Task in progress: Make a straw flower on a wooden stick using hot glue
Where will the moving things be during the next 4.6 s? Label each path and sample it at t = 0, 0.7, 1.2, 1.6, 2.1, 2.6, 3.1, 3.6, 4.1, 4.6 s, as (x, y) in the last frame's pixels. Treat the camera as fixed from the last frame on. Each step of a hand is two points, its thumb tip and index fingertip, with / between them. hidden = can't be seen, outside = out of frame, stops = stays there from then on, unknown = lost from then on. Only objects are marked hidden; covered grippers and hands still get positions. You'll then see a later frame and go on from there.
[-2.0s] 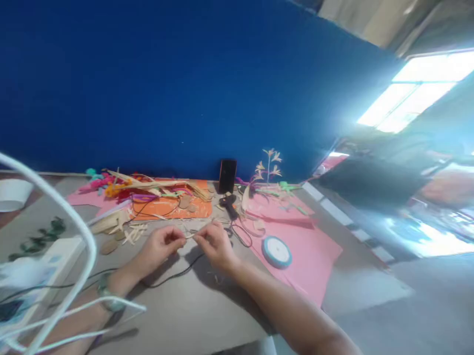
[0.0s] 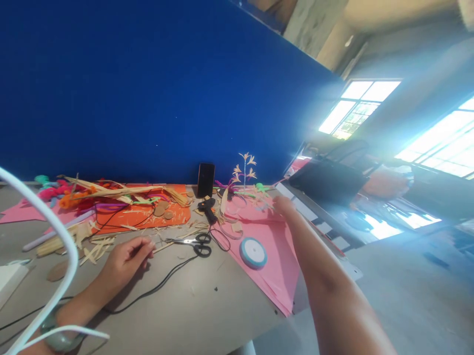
thin wire stem: hidden (279, 191) (246, 193) (167, 236) (157, 241) (153, 243) (159, 241) stops
left hand: (155, 245)/(152, 255) (154, 245)/(151, 256) (156, 246)/(153, 255) (160, 247)/(164, 243) (156, 243)/(156, 249) (151, 239)/(152, 243) (150, 239)/(150, 242) (155, 243)/(152, 249) (149, 235)/(144, 244) (149, 237)/(140, 246)
right hand: (270, 200)/(272, 198) (281, 194)/(279, 196) (256, 192)/(251, 193) (179, 228)/(173, 230) (158, 240)/(155, 246) (158, 246)/(158, 249) (168, 241)/(170, 247) (162, 246)/(167, 251) (169, 237)/(175, 247) (170, 235)/(175, 246)

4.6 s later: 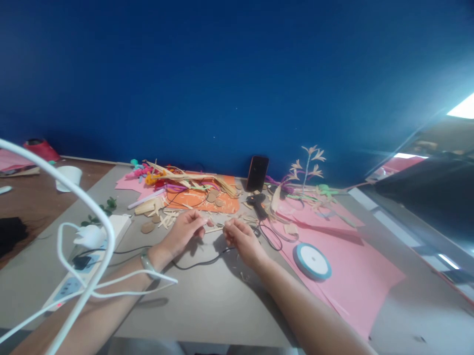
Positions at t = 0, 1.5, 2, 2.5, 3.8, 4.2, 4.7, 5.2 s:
black-handled scissors: (249, 233) (249, 233) (249, 233) (249, 233) (240, 247) (241, 246) (238, 247) (236, 247)
thin wire stem: (216, 223) (217, 226) (225, 215) (223, 213) (212, 226) (212, 226) (211, 230) (211, 231)
left hand: (208, 218)/(200, 225) (214, 229)/(210, 225) (209, 220)/(207, 218) (207, 215)/(203, 218) (210, 219)/(207, 225) (211, 220)/(208, 226) stops
right hand: (226, 221)/(228, 232) (222, 233)/(222, 223) (247, 213)/(245, 213) (243, 210)/(238, 221) (246, 256)/(241, 245) (246, 259)/(238, 249) (244, 260)/(236, 252) (241, 259)/(236, 252)

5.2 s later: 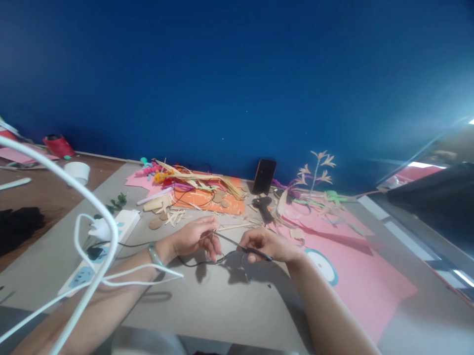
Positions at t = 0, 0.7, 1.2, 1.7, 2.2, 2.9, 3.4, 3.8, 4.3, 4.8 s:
black-handled scissors: (243, 248) (244, 227) (236, 230) (236, 228) (255, 218) (238, 245) (238, 249) stops
thin wire stem: (218, 231) (228, 232) (228, 230) (229, 230) (230, 224) (218, 220) (227, 228) (227, 230) (229, 223) (228, 230)
left hand: (220, 223)/(214, 229) (225, 231)/(224, 236) (224, 231)/(225, 237) (225, 236)/(226, 242) (223, 236)/(229, 221) (216, 217)/(212, 209) (223, 229)/(220, 221) (226, 235)/(223, 233) (221, 223)/(218, 225) (226, 237)/(222, 240)
right hand: (248, 260)/(242, 253) (221, 240)/(235, 230) (224, 237)/(231, 232) (226, 237)/(230, 228) (244, 220)/(250, 213) (248, 249)/(243, 244) (233, 237)/(232, 229) (230, 229)/(233, 236) (241, 221)/(244, 228) (234, 226)/(237, 232)

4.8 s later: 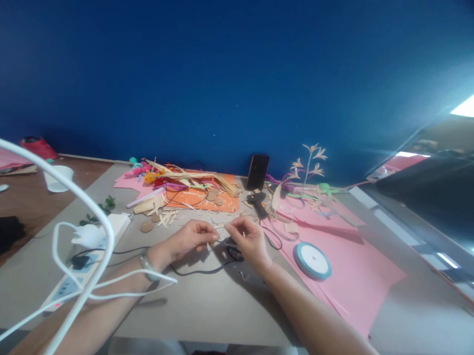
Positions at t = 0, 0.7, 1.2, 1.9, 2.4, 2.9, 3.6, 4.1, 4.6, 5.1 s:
right hand: (227, 224)/(231, 230) (219, 239)/(217, 243) (219, 231)/(224, 238) (218, 229)/(222, 238) (219, 232)/(223, 239) (218, 233)/(222, 240) (219, 234)/(222, 237) (222, 235)/(221, 238) (221, 236)/(219, 238) (224, 240)/(222, 245)

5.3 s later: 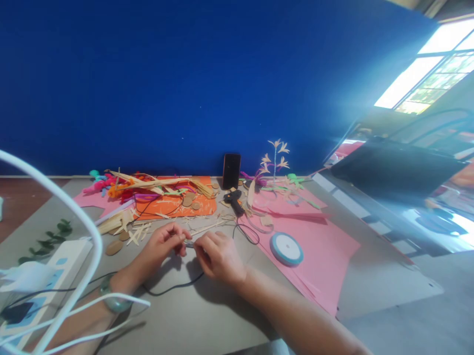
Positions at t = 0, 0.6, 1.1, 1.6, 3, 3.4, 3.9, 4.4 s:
thin wire stem: (191, 241) (193, 242) (195, 239) (193, 239) (184, 227) (184, 228) (182, 226) (178, 225)
small straw strip: hidden hidden hidden hidden hidden hidden (224, 206) (209, 229)
left hand: (187, 235)/(184, 239) (192, 245)/(193, 244) (192, 240)/(193, 241) (189, 241)/(190, 244) (182, 228)/(181, 233) (183, 228)/(182, 235) (181, 226)/(180, 230) (179, 226)/(176, 228)
right hand: (199, 248)/(198, 253) (197, 245)/(198, 250) (199, 240)/(199, 246) (202, 239)/(203, 246) (230, 215)/(230, 219) (231, 216)/(230, 216) (227, 209)/(228, 214) (211, 226)/(216, 227)

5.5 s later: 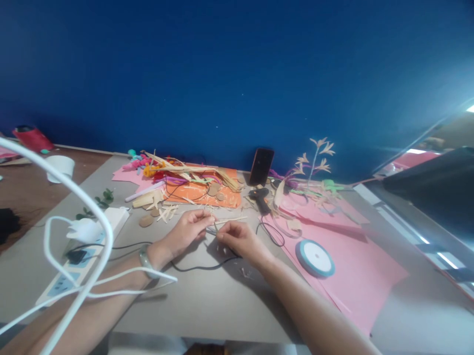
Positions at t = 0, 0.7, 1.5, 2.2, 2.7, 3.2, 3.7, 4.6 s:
thin wire stem: (213, 219) (213, 220) (214, 224) (215, 226) (216, 228) (217, 229) (215, 228) (213, 226)
left hand: (215, 219)/(215, 222) (217, 224)/(217, 226) (216, 227)/(210, 228) (218, 229)/(212, 229) (220, 233)/(215, 231) (220, 231)/(215, 236) (218, 232)/(214, 233) (216, 230)/(214, 228)

